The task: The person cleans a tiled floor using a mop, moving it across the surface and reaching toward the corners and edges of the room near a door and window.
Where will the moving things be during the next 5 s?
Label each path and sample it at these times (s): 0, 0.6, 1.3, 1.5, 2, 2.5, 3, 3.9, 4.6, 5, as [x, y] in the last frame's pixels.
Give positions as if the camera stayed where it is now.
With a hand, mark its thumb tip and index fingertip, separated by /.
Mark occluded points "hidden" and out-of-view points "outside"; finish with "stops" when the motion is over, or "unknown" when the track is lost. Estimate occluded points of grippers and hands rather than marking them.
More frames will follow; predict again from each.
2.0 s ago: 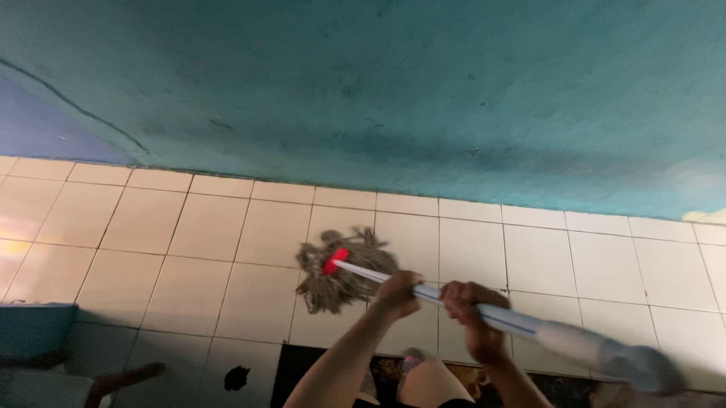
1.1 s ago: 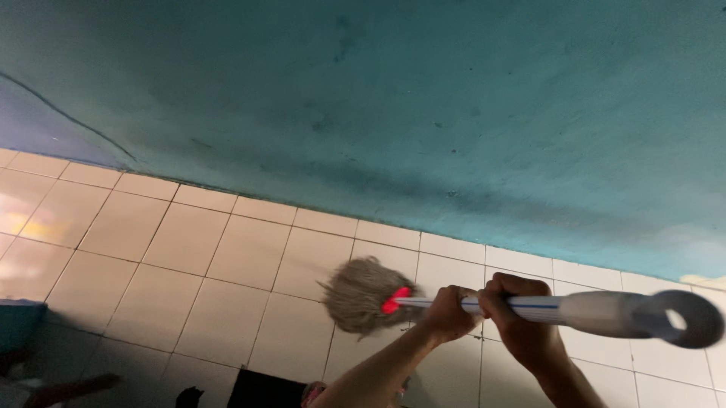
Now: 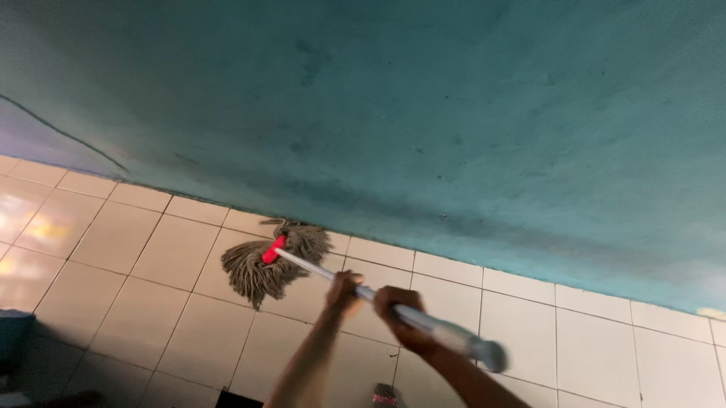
string mop with red head and gray-blue handle: [329, 275] [461, 295] [363, 286] [326, 287] [413, 306] [414, 333] [293, 329] [372, 401] [288, 393] outside
left hand: [365, 289]/[358, 292] [515, 319]/[509, 303] [407, 302]/[401, 301] [365, 309]/[358, 299] [453, 320]/[453, 319] [467, 350]/[468, 344] [339, 322]/[338, 313] outside [335, 391]/[336, 393] outside
right hand: [375, 299]/[383, 313] [506, 324]/[513, 338] [413, 325]/[424, 334] [368, 336]/[379, 344] [467, 330]/[478, 347] [468, 358]/[474, 364] [342, 352]/[354, 368] outside outside outside

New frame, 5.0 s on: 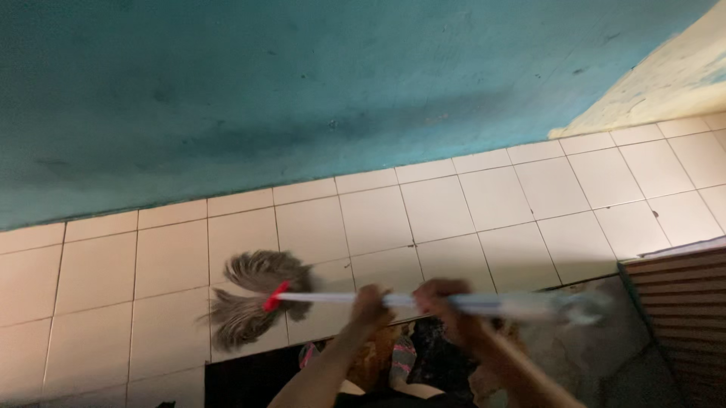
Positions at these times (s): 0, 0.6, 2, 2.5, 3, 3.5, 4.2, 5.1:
string mop with red head and gray-blue handle: [349, 299] [480, 270] [505, 292] [388, 299] [412, 281] [465, 245] [339, 225] [532, 154]
left hand: [390, 309]/[391, 286] [529, 285]/[525, 279] [550, 314]/[540, 307] [415, 313]/[415, 307] [451, 295]/[451, 284] [505, 276]/[505, 264] [366, 246]/[363, 243] [561, 185]/[560, 186]
right hand: [425, 296]/[425, 308] [535, 277]/[545, 290] [556, 304]/[563, 318] [477, 321]/[488, 328] [510, 283]/[509, 300] [504, 264]/[515, 282] [416, 239]/[428, 248] [645, 123]/[643, 142]

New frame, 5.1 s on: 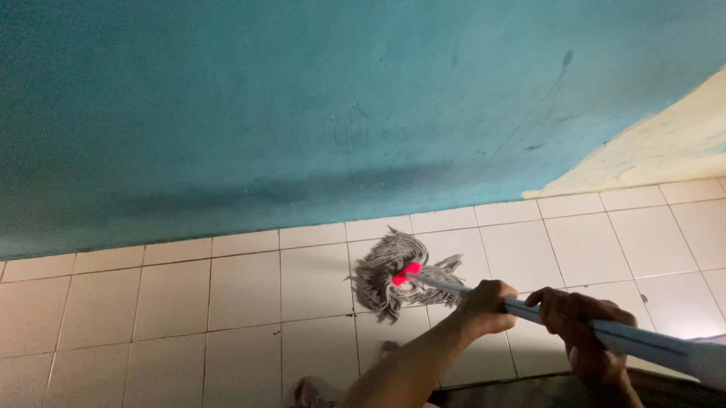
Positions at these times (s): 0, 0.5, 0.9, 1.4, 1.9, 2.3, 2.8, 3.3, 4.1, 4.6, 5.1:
string mop with red head and gray-blue handle: [463, 291] [336, 282] [429, 271] [464, 241] [307, 231] [311, 222] [397, 203] [321, 216] [464, 217] [546, 213] [441, 241]
left hand: [507, 315]/[506, 316] [368, 299]/[358, 302] [471, 281]/[462, 290] [508, 273]/[508, 272] [348, 243]/[343, 247] [352, 232]/[348, 235] [444, 233]/[440, 232] [371, 232]/[369, 237] [501, 231]/[494, 236] [578, 246]/[576, 243] [464, 255]/[464, 252]
right hand: [560, 309]/[559, 331] [392, 318]/[400, 325] [513, 299]/[520, 284] [532, 252]/[533, 263] [366, 231]/[376, 238] [377, 216]/[381, 228] [425, 201]/[423, 206] [380, 204]/[397, 215] [542, 209]/[548, 224] [629, 227]/[636, 238] [529, 236]/[545, 246]

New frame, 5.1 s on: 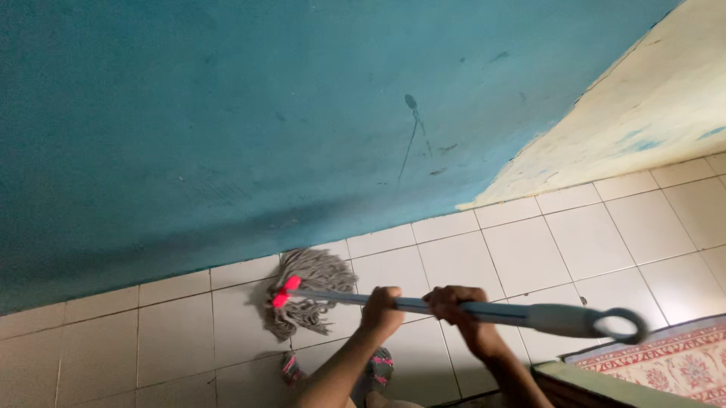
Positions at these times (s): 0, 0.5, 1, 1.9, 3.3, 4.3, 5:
string mop with red head and gray-blue handle: [363, 300] [423, 314] [456, 332] [354, 406] [357, 363] outside outside
left hand: [398, 302]/[398, 298] [461, 322]/[457, 327] [505, 355]/[498, 351] outside/[397, 388] [387, 367]/[388, 366] outside outside
right hand: [441, 307]/[458, 318] [523, 328]/[525, 329] [522, 373]/[522, 382] outside [436, 396]/[436, 405] outside outside

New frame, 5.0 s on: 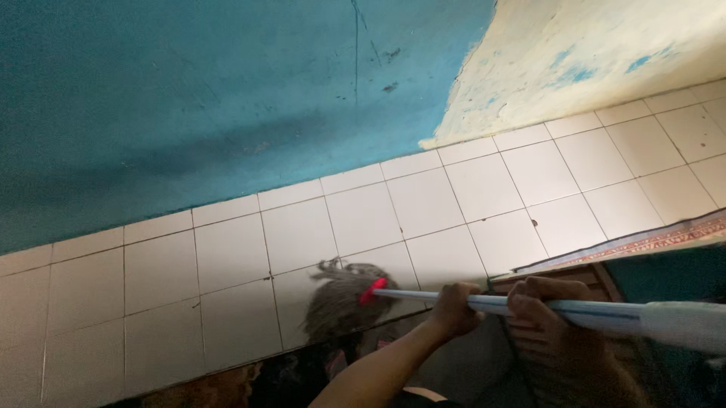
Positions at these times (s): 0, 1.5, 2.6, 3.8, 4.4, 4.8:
string mop with red head and gray-blue handle: [434, 297] [481, 276] [383, 270] [377, 242] [512, 216] [579, 190]
left hand: [481, 311]/[476, 306] [522, 301]/[518, 291] [429, 282]/[419, 275] [425, 255]/[412, 252] [557, 224]/[546, 230] [599, 226]/[591, 219]
right hand: [509, 302]/[513, 321] [545, 268]/[549, 288] [466, 259]/[470, 272] [455, 220]/[472, 227] [600, 188]/[622, 199] [607, 185]/[614, 176]

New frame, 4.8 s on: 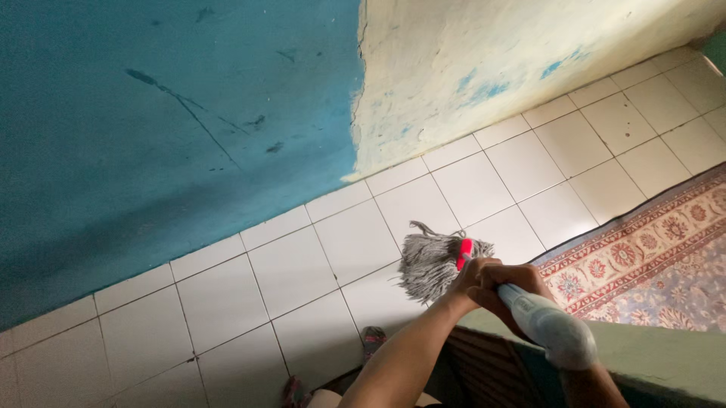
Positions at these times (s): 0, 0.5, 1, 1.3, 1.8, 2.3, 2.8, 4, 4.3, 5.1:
string mop with red head and gray-blue handle: [472, 265] [436, 294] [426, 300] [468, 267] [409, 263] [320, 254] [454, 170] [436, 157] [497, 118] [385, 172]
left hand: [506, 287]/[499, 279] [485, 292]/[478, 300] [472, 303]/[467, 306] [517, 289]/[513, 287] [467, 285]/[464, 287] [364, 260]/[359, 263] [497, 175]/[488, 184] [466, 167]/[462, 172] [536, 140]/[529, 141] [422, 191]/[415, 191]
right hand: [476, 295]/[488, 277] [542, 278]/[568, 288] [524, 285]/[540, 298] [516, 285]/[531, 303] [507, 273]/[527, 293] [388, 259]/[400, 265] [519, 151]/[531, 159] [514, 129]/[522, 134] [550, 107]/[565, 118] [458, 158]/[477, 160]

